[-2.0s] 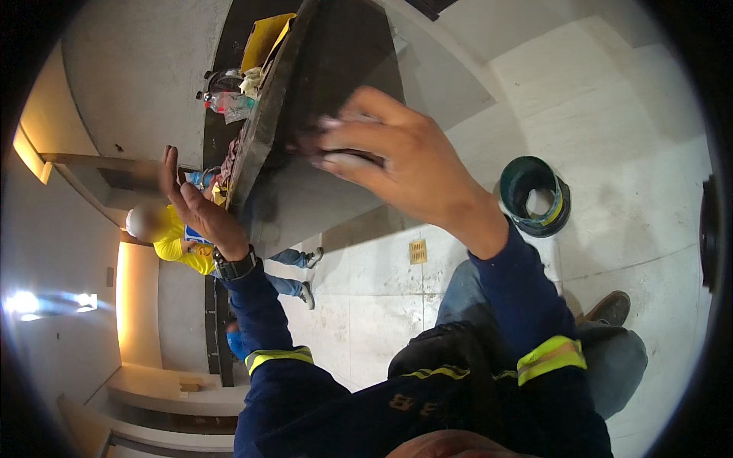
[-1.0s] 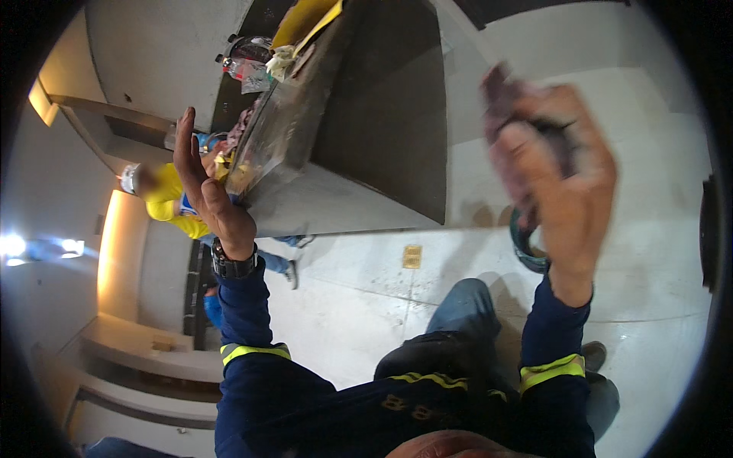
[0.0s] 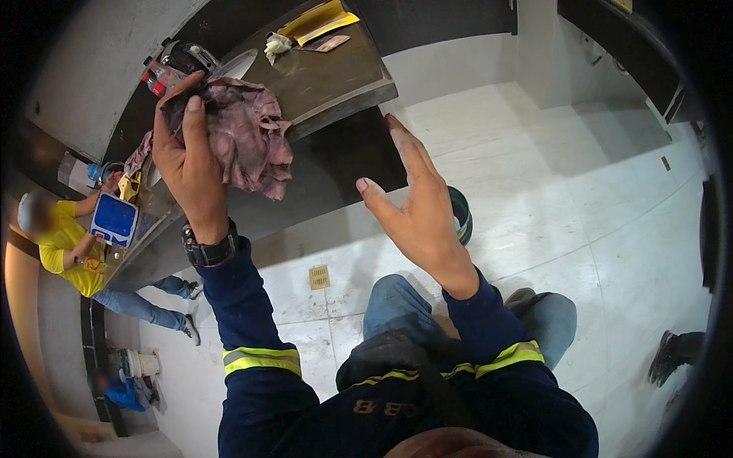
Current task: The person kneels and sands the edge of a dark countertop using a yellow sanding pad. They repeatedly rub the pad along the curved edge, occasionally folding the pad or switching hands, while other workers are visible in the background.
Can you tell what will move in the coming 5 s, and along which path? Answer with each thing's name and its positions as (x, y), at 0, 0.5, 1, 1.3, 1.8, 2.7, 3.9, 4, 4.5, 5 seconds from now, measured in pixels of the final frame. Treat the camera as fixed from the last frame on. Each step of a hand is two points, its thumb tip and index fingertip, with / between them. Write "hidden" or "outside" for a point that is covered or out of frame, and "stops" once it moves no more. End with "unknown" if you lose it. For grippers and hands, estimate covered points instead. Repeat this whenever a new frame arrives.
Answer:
pink cloth rag: (243, 135) (248, 130) (219, 149) stops
yellow sanding pad: (320, 23) (320, 23) (452, 4) (474, 127) (446, 132) (406, 135) (388, 126) (399, 125) (402, 144) (431, 163)
left hand: (192, 101)/(198, 79) (202, 91)/(211, 72) (249, 101)/(218, 54) (385, 175)/(385, 108) (387, 207)/(407, 146) (233, 120)/(249, 86) (236, 90)/(230, 110) (240, 88)/(233, 111) (235, 99)/(240, 105) (237, 115)/(246, 97)
right hand: (370, 180)/(397, 120) (381, 6)/outside outside (497, 133)/(483, 119) (442, 146)/(459, 139) (399, 142)/(418, 111) (374, 112)/(396, 93) (382, 121)/(404, 103) (400, 132)/(414, 106) (433, 162)/(434, 130)

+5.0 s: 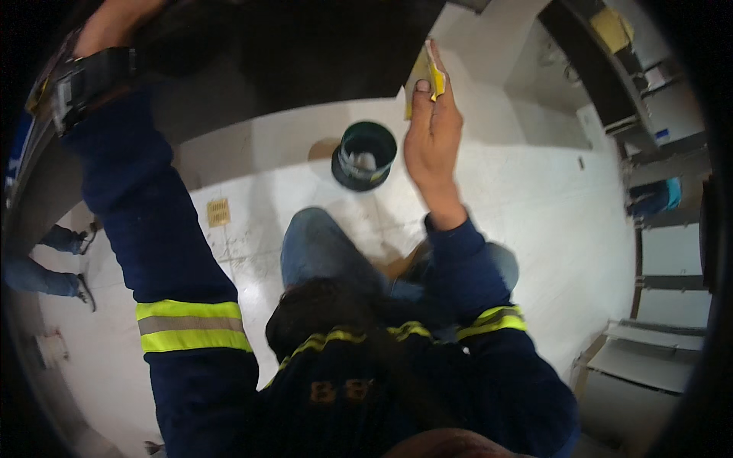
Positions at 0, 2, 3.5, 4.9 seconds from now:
yellow sanding pad: (428, 80) hidden (406, 150) (410, 33)
right hand: (427, 81)/(432, 53) (391, 251)/(392, 247) (368, 129)/(382, 25) outside

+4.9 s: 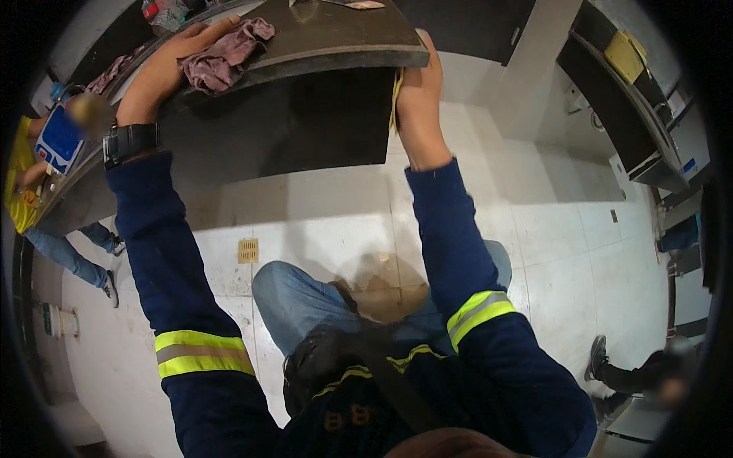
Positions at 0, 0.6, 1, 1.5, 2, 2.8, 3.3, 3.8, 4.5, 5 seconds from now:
yellow sanding pad: (396, 98) (369, 101) (354, 82) (357, 123) (386, 167) (415, 161) (436, 170) (435, 90) (398, 89) (396, 99)
left hand: (211, 46)/(237, 16) (197, 55)/(218, 21) (187, 61)/(208, 25) (173, 63)/(190, 32) (302, 88)/(294, 32) (401, 205)/(439, 148) (437, 152)/(420, 134) (165, 7)/(176, 15) (178, 37)/(169, 50) unknown
right hand: (399, 57)/(389, 44) (390, 50)/(381, 54) (381, 52)/(386, 50) (374, 61)/(377, 63) (400, 144)/(392, 139) (429, 127)/(418, 123) (462, 214)/(451, 131) (423, 104)/(419, 100) (373, 90)/(391, 63) (375, 117)/(396, 78)

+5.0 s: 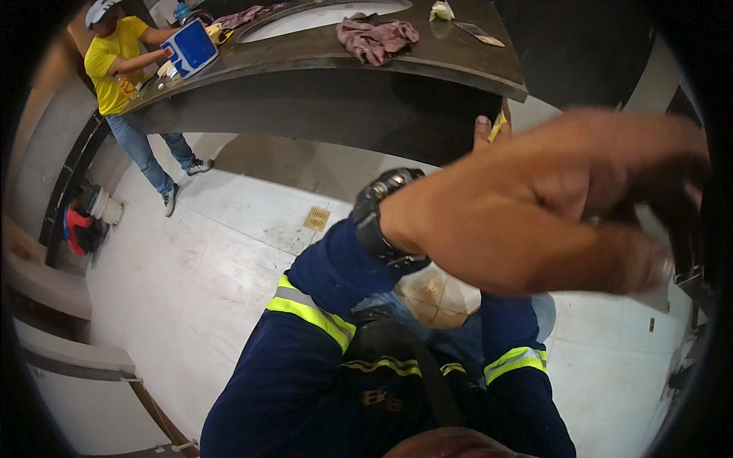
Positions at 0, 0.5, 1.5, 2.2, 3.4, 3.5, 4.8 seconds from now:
yellow sanding pad: (498, 125) (502, 115) (516, 115) (508, 132) (454, 114) (451, 113) (462, 140)
left hand: (633, 225)/(687, 143) (321, 23)/(315, 22) (347, 12)/(335, 17) (345, 16)/(335, 21) (301, 29)/(304, 22) (299, 30)/(303, 21) (283, 27)/(289, 18)
right hand: (479, 133)/(503, 109) (479, 109)/(492, 97) (490, 123)/(506, 108) (484, 148)/(507, 115) (444, 131)/(496, 99) (443, 128)/(497, 96) (454, 136)/(489, 102)

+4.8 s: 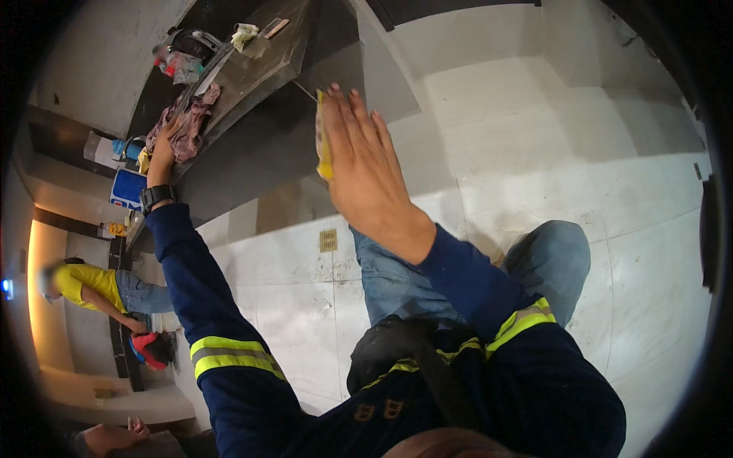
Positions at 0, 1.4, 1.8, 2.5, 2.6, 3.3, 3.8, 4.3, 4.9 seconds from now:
yellow sanding pad: (323, 137) (437, 88) (436, 86) (422, 103) (418, 106) (415, 102) (411, 114) (411, 98) (360, 145)
left hand: (180, 126)/(181, 114) (287, 167)/(293, 82) (284, 181)/(298, 93) (325, 188)/(351, 119) (320, 178)/(341, 106) (288, 160)/(303, 81) (266, 149)/(306, 91) (295, 186)/(290, 126) (350, 151)/(351, 163)
right hand: (316, 139)/(319, 82) (437, 106)/(432, 76) (439, 92)/(429, 79) (426, 105)/(418, 94) (422, 107)/(414, 95) (420, 107)/(409, 86) (415, 114)/(419, 95) (426, 102)/(428, 72) (385, 133)/(411, 81)

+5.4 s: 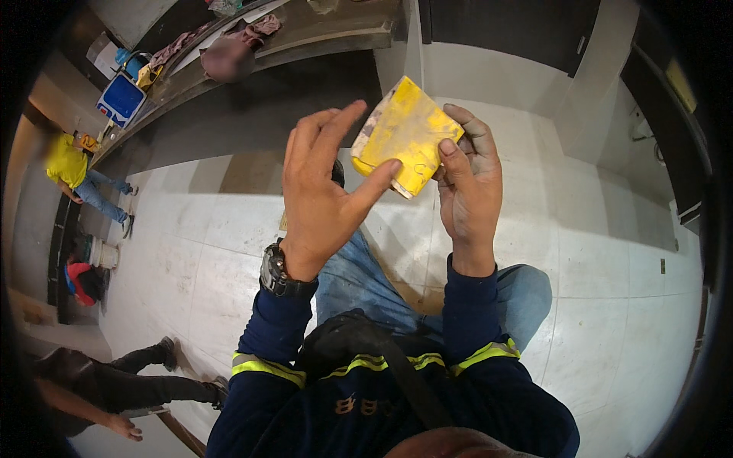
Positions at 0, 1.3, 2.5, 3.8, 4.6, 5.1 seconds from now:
yellow sanding pad: (407, 136) (430, 150) (419, 164) (407, 172) (397, 88) (410, 92)
left hand: (390, 165)/(361, 118) (428, 204)/(400, 134) (394, 158)/(385, 127) (344, 149)/(327, 144) (195, 40)/(195, 37) (207, 40)/(207, 43)
right hand: (439, 138)/(443, 109) (482, 146)/(452, 121) (423, 177)/(416, 160) (418, 162)/(407, 151) (365, 104)/(403, 66) (379, 101)/(409, 73)

